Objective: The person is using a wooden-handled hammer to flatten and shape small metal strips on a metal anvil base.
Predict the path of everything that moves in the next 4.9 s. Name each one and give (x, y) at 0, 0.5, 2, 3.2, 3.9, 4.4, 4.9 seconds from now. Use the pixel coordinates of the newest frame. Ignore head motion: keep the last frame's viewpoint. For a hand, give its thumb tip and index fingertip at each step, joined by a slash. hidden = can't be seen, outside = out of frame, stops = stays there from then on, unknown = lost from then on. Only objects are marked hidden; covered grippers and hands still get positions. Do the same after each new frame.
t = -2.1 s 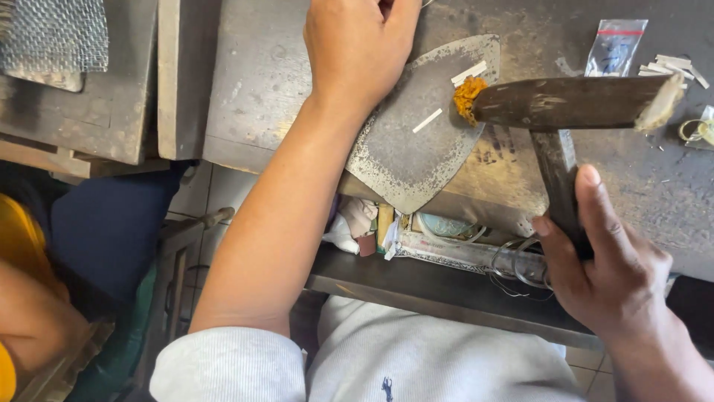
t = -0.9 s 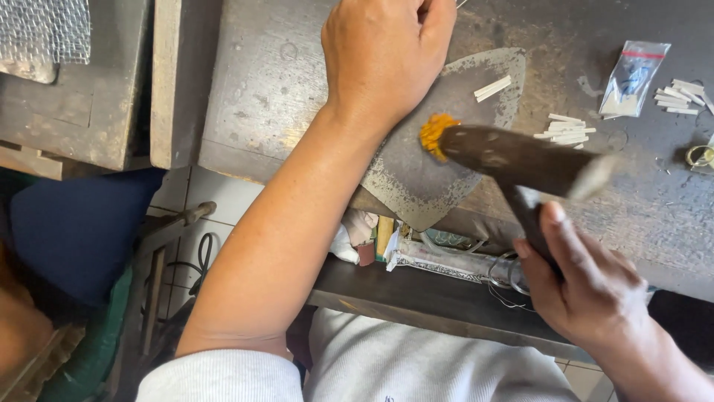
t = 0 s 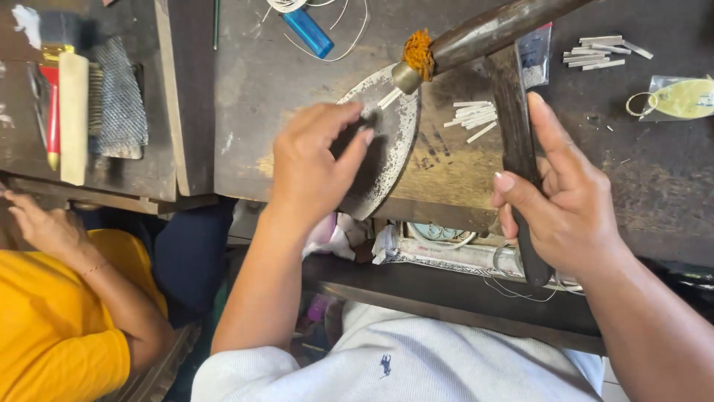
wooden-handled hammer: (508, 84) (530, 92) (538, 106) (550, 97) (552, 96) (553, 94) (551, 100)
small silver metal strip: hidden hidden hidden hidden hidden (400, 135) (362, 142)
left hand: (362, 128)/(363, 118) (344, 154)/(361, 154) (378, 109)/(384, 107) (440, 137)/(448, 153) (466, 128)/(466, 138) (403, 145)/(412, 142) (326, 134)/(334, 130)
right hand: (500, 182)/(537, 99) (512, 178)/(551, 93) (520, 187)/(557, 99) (524, 181)/(567, 94) (526, 179)/(573, 92) stops

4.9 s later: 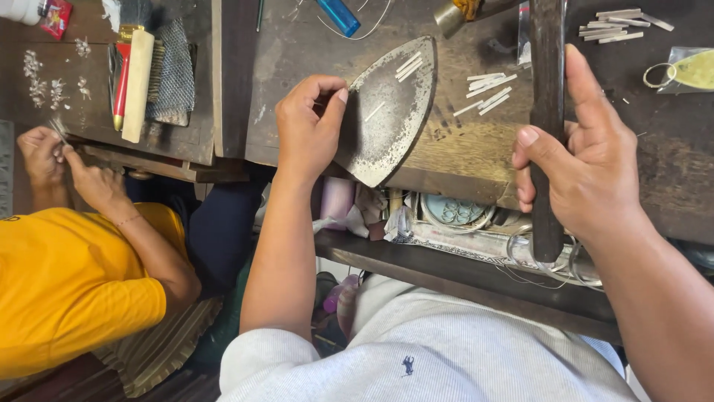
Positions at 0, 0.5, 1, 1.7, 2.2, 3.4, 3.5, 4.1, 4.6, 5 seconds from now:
wooden-handled hammer: (547, 54) (537, 37) (524, 42) (513, 37) (515, 35) (524, 40) (522, 43) (526, 46) (512, 40) (522, 49)
left hand: (340, 94)/(347, 92) (343, 84)/(347, 81) (349, 105)/(344, 101) (365, 130)/(365, 125) (367, 120)/(365, 109) (342, 83)/(338, 95) (342, 84)/(338, 96) (341, 79)/(339, 93) (362, 105)/(354, 103) (344, 89)/(347, 92)
right hand: (523, 131)/(571, 46) (520, 138)/(563, 50) (504, 141)/(542, 51) (500, 136)/(534, 50) (506, 136)/(537, 50) (505, 136)/(539, 52) (507, 138)/(542, 53) (509, 135)/(543, 54) (499, 139)/(533, 53) (503, 151)/(550, 68)

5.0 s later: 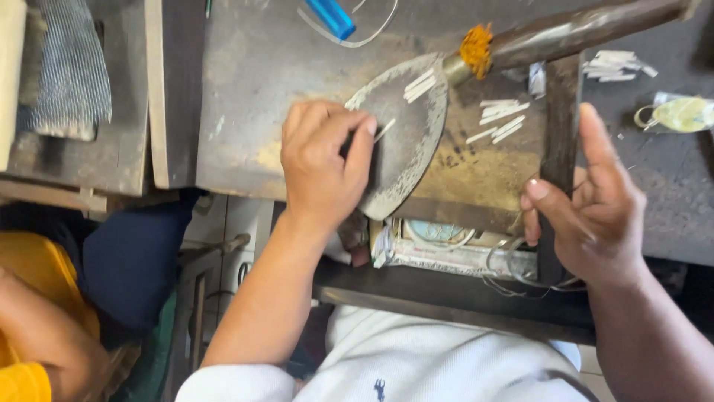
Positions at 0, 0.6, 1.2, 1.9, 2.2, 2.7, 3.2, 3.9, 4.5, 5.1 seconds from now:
wooden-handled hammer: (563, 87) (453, 142) (436, 158) (491, 135) (492, 136) (497, 142) (511, 134) (521, 136) (514, 131) (460, 155)
left hand: (367, 116)/(367, 119) (328, 101)/(336, 111) (331, 102)/(339, 110) (386, 148)/(383, 144) (386, 152)/(386, 142) (365, 139)/(372, 132) (369, 156)/(379, 151) (388, 148)/(378, 148) (351, 108)/(355, 99) (324, 94)/(332, 93)
right hand: (535, 189)/(593, 111) (483, 217)/(495, 172) (467, 226)/(470, 181) (491, 217)/(518, 160) (490, 213)/(520, 159) (495, 217)/(524, 162) (499, 212)/(538, 160) (503, 209)/(547, 160) (506, 212)/(546, 157) (484, 241)/(500, 193)

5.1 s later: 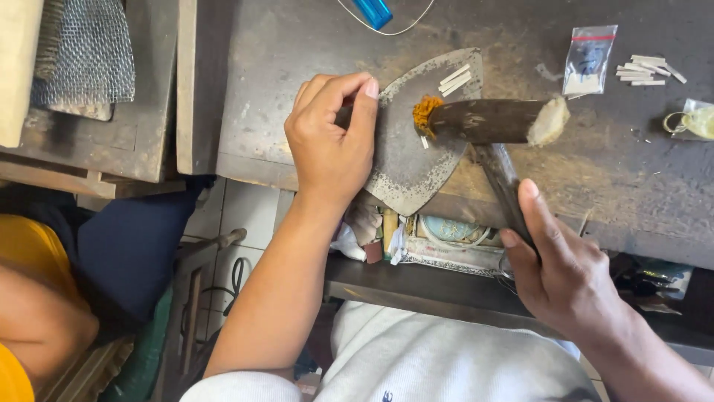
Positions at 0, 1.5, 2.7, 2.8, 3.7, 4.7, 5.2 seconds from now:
wooden-handled hammer: (493, 154) (510, 163) (455, 142) (454, 143) (490, 158) (508, 148) (508, 152)
small silver metal strip: (424, 140) hidden (456, 258) (457, 259) (413, 138) (417, 134) (423, 139)
left hand: (368, 86)/(374, 85) (414, 215)/(421, 183) (434, 259)/(439, 269) (431, 261)/(440, 272) (397, 143)/(394, 148) (397, 141)/(397, 145) (412, 156)/(405, 164)
right hand: (513, 241)/(535, 193) (520, 252)/(549, 202) (479, 260)/(493, 172) (479, 257)/(492, 172) (518, 241)/(536, 193) (526, 234)/(551, 187) (522, 236)/(551, 191)

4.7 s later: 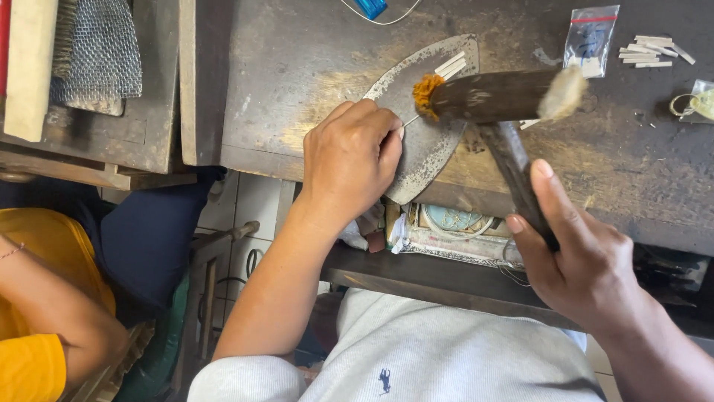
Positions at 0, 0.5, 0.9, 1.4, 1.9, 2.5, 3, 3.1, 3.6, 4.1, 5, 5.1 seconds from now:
wooden-handled hammer: (501, 134) (502, 138) (476, 143) (476, 166) (671, 73) (680, 67) (675, 67) (680, 66) (678, 61) stops
small silver metal strip: (409, 122) (414, 126) (405, 130) hidden hidden (475, 62) (476, 57) (474, 56) hidden hidden hidden hidden
small silver metal strip: hidden hidden hidden hidden hidden hidden hidden hidden hidden hidden (484, 92) (447, 109)
left hand: (391, 128)/(391, 133) (404, 143)/(398, 151) (372, 112)/(377, 113) (392, 123)/(392, 115) (443, 200)/(429, 177) (452, 70)/(456, 68) (452, 64)/(481, 38) (448, 61)/(480, 27) (528, 115)/(556, 85) (535, 90)/(562, 71) (450, 103)/(458, 87) (416, 116)/(422, 105)
right hand: (520, 220)/(543, 172) (516, 222)/(544, 176) (500, 221)/(513, 177) (502, 234)/(520, 192) (608, 177)/(702, 108) (619, 181)/(706, 103) (618, 180)/(707, 102) (621, 180)/(708, 102) (620, 178)/(704, 101) (625, 177)/(706, 100) (621, 176)/(703, 98) (619, 177)/(706, 98)

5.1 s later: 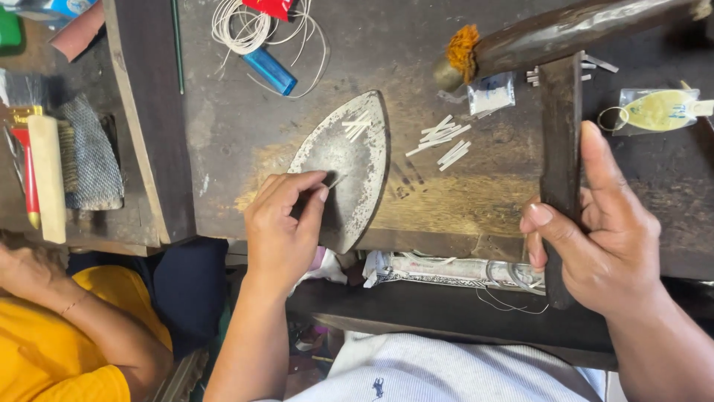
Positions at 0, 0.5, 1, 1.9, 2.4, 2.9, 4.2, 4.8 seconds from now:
wooden-handled hammer: (561, 92) (571, 125) (485, 166) (397, 222) (502, 156) (495, 129) (487, 129) (328, 147)
small silver metal strip: (337, 182) (306, 199) (288, 216) (288, 216) (295, 206) (304, 207) (306, 234) (320, 257)
left hand: (321, 186)/(324, 176) (304, 214)/(307, 207) (292, 210)/(292, 198) (270, 201)/(275, 194) (306, 222)/(312, 218) (320, 221)/(309, 198) (316, 230)/(313, 230) (328, 251)/(328, 252)
right hand: (536, 215)/(595, 133) (546, 204)/(598, 126) (487, 259)/(513, 215) (421, 283)/(413, 249) (488, 249)/(517, 196) (483, 234)/(527, 164) (476, 239)/(515, 166) (349, 256)/(362, 175)

